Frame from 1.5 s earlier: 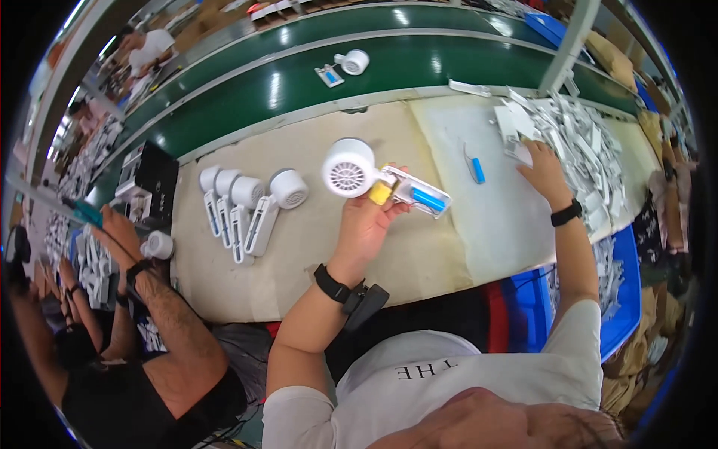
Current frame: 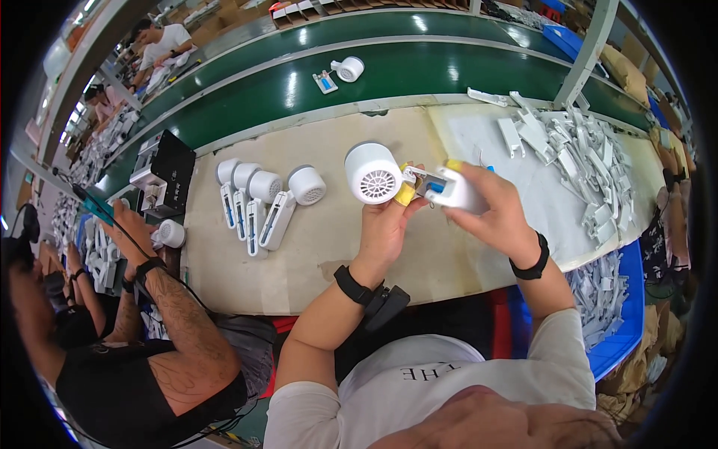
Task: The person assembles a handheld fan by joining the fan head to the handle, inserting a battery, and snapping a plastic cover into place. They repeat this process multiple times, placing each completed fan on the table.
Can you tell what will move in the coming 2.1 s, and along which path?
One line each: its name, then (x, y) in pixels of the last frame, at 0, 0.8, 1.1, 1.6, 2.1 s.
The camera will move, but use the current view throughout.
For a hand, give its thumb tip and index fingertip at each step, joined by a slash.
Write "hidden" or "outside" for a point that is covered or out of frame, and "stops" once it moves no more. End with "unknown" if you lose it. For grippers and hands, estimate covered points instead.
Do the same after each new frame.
white handheld fan: (387, 178) (362, 181) (332, 180) (319, 146) (212, 187)
white plastic handle cover: (458, 191) (407, 195) (398, 192) (353, 195) hidden
left hand: (407, 191)/(409, 167) (384, 187)/(376, 168) (365, 185)/(364, 160) (318, 167)/(311, 149) (211, 190)/(203, 190)
right hand: (449, 220)/(447, 177) (405, 209)/(402, 165) (421, 206)/(417, 196) (403, 229)/(404, 216) (411, 240)/(406, 225)

